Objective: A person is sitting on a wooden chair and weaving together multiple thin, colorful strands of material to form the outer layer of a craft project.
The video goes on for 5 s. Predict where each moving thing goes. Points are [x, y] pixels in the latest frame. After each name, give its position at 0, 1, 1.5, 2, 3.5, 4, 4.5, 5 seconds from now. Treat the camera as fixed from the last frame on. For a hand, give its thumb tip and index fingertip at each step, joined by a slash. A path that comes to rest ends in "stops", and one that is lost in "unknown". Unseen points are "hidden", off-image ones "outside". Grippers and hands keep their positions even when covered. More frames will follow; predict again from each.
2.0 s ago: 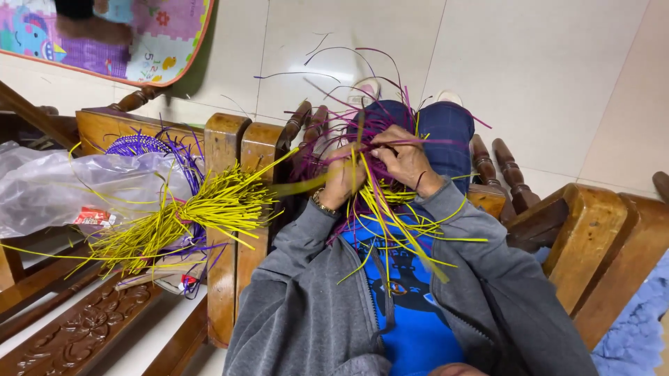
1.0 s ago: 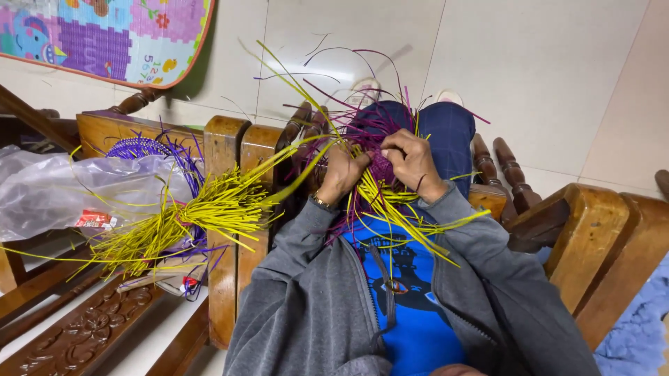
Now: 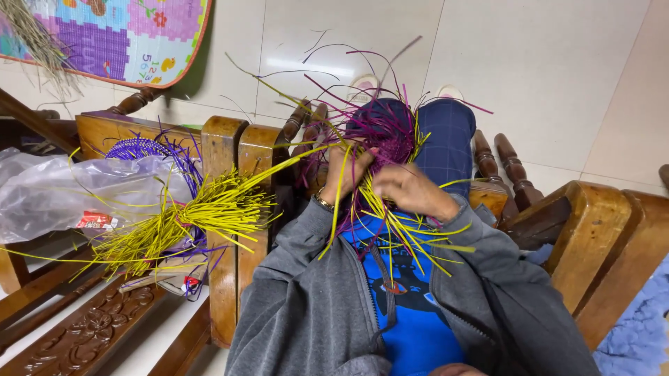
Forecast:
left hand: [376, 150]/[371, 151] [379, 151]/[372, 147] [368, 155]/[375, 150] [372, 149]/[372, 153] [374, 153]/[380, 142] [382, 147]/[371, 149] [382, 147]/[380, 145] [353, 121]/[358, 138]
right hand: [376, 188]/[372, 189] [331, 200]/[327, 198] [378, 148]/[372, 140] [381, 153]/[374, 156] [391, 142]/[389, 143] [389, 140]/[388, 138] [387, 164]/[379, 165] [381, 184]/[371, 195]

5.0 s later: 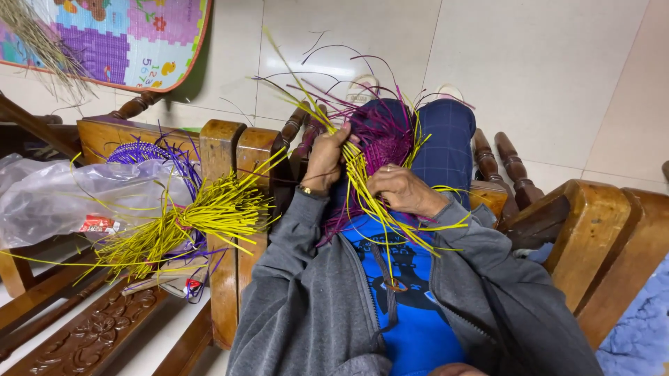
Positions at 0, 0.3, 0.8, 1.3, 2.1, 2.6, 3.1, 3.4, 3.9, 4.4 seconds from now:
magenta and yellow woven craft piece: [378, 157] [375, 165] [370, 167] [367, 167] [370, 170] stops
left hand: [349, 123]/[354, 140] [370, 149]/[361, 158] [341, 154]/[342, 159] [350, 161]/[346, 158] [346, 163]/[349, 165] [347, 166]/[353, 168] [343, 168]/[346, 162] [337, 171]/[344, 168] [345, 164]/[352, 166] [347, 167]/[353, 165]
right hand: [377, 185]/[367, 197] [375, 153]/[372, 146] [363, 156]/[357, 150] [361, 174]/[366, 173] [361, 165]/[355, 154] [350, 161]/[350, 161] [356, 163]/[349, 168] [355, 168]/[349, 169] [354, 176]/[350, 173] [351, 165]/[347, 165]

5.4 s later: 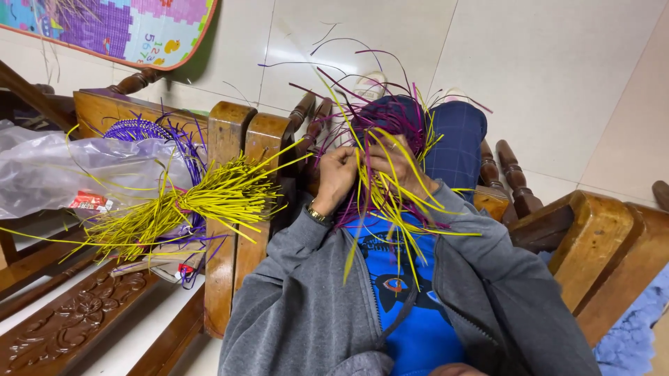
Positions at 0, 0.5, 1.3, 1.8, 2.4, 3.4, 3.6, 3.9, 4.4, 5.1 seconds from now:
left hand: [356, 155]/[364, 155] [363, 155]/[367, 148] [369, 151]/[374, 144] [368, 155]/[372, 155] [367, 153]/[374, 147] [369, 152]/[376, 141] [369, 151]/[373, 150] [365, 155]/[372, 150] [377, 147]/[374, 150] [380, 160]/[384, 151]
right hand: [370, 170]/[363, 164] [368, 148]/[365, 137] [375, 141]/[375, 138] [380, 141]/[379, 146] [378, 160]/[374, 151] [384, 157]/[374, 138] [374, 153]/[370, 153] [386, 156]/[375, 155] [373, 194]/[360, 195] [390, 147]/[386, 144]

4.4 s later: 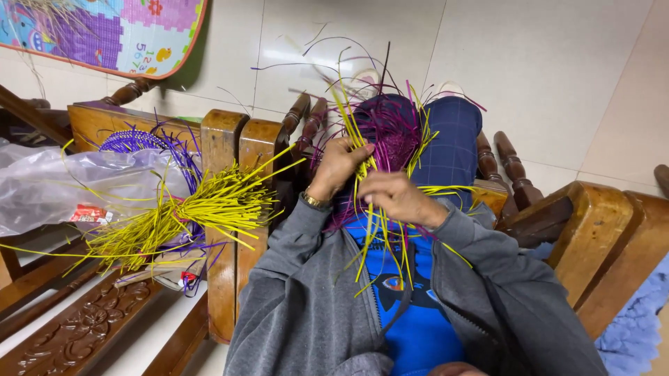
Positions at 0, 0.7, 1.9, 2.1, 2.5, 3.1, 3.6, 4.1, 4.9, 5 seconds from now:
magenta and yellow woven craft piece: [384, 157] [385, 166] [383, 160] [384, 155] [382, 154] [374, 167] [375, 167] stops
left hand: [371, 147]/[368, 149] [374, 159]/[377, 150] [369, 143]/[368, 152] [370, 145]/[362, 151] [356, 151]/[357, 153] [349, 156]/[354, 159] [358, 161]/[362, 163] [358, 159]/[365, 160] [365, 154]/[370, 159] [363, 153]/[365, 155]
right hand: [368, 194]/[355, 196] [383, 146]/[379, 144] [361, 152]/[354, 153] [312, 191]/[308, 196] [341, 183]/[334, 180] [348, 158]/[343, 147] [355, 156]/[350, 151] [369, 166]/[364, 163] [363, 155]/[360, 148] [365, 143]/[362, 138]

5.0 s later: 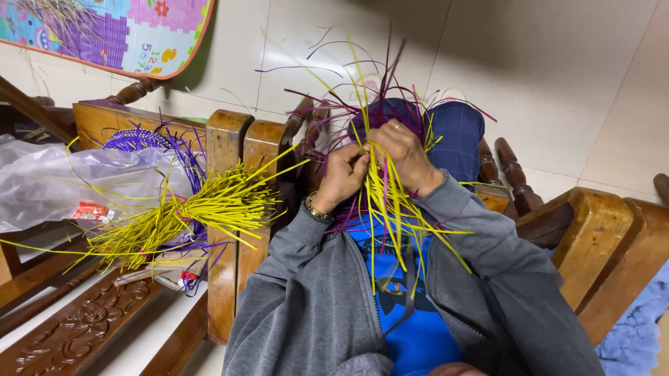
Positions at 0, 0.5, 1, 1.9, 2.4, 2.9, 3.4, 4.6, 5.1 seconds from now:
left hand: [367, 156]/[369, 157] [366, 157]/[370, 152] [367, 152]/[371, 148] [367, 154]/[374, 152] [362, 136]/[364, 139] [372, 155]/[378, 144] [371, 149]/[373, 152] [374, 147]/[376, 148] [362, 149]/[360, 155]
right hand: [370, 145]/[366, 140] [371, 154]/[367, 143] [373, 142]/[371, 141] [381, 162]/[377, 161] [385, 144]/[383, 135] [384, 144]/[376, 133] [385, 148]/[380, 153] [364, 193]/[371, 184] [364, 192]/[371, 184]

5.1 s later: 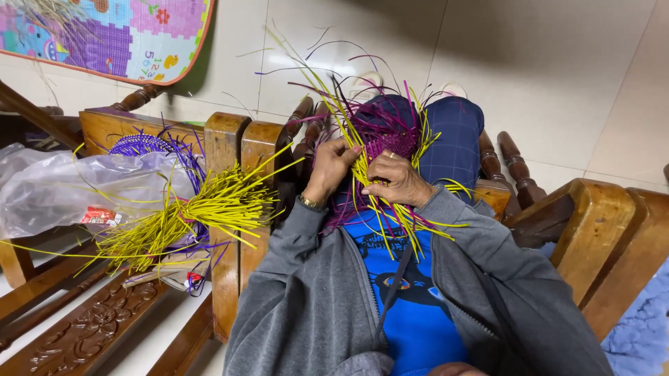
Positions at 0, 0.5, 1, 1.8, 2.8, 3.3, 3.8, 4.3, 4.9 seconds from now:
left hand: [358, 147]/[357, 153] [369, 143]/[371, 148] [374, 161]/[375, 156] [373, 156]/[375, 156] [364, 146]/[366, 157] [365, 159]/[366, 162] [369, 165]/[372, 161] [369, 143]/[364, 153] [371, 136]/[374, 137]
right hand: [360, 189]/[367, 181] [380, 147]/[377, 141] [367, 135]/[360, 135] [374, 139]/[373, 140] [385, 165]/[369, 169] [361, 144]/[360, 144] [361, 128]/[354, 130] [375, 168]/[367, 175] [360, 183]/[366, 172]

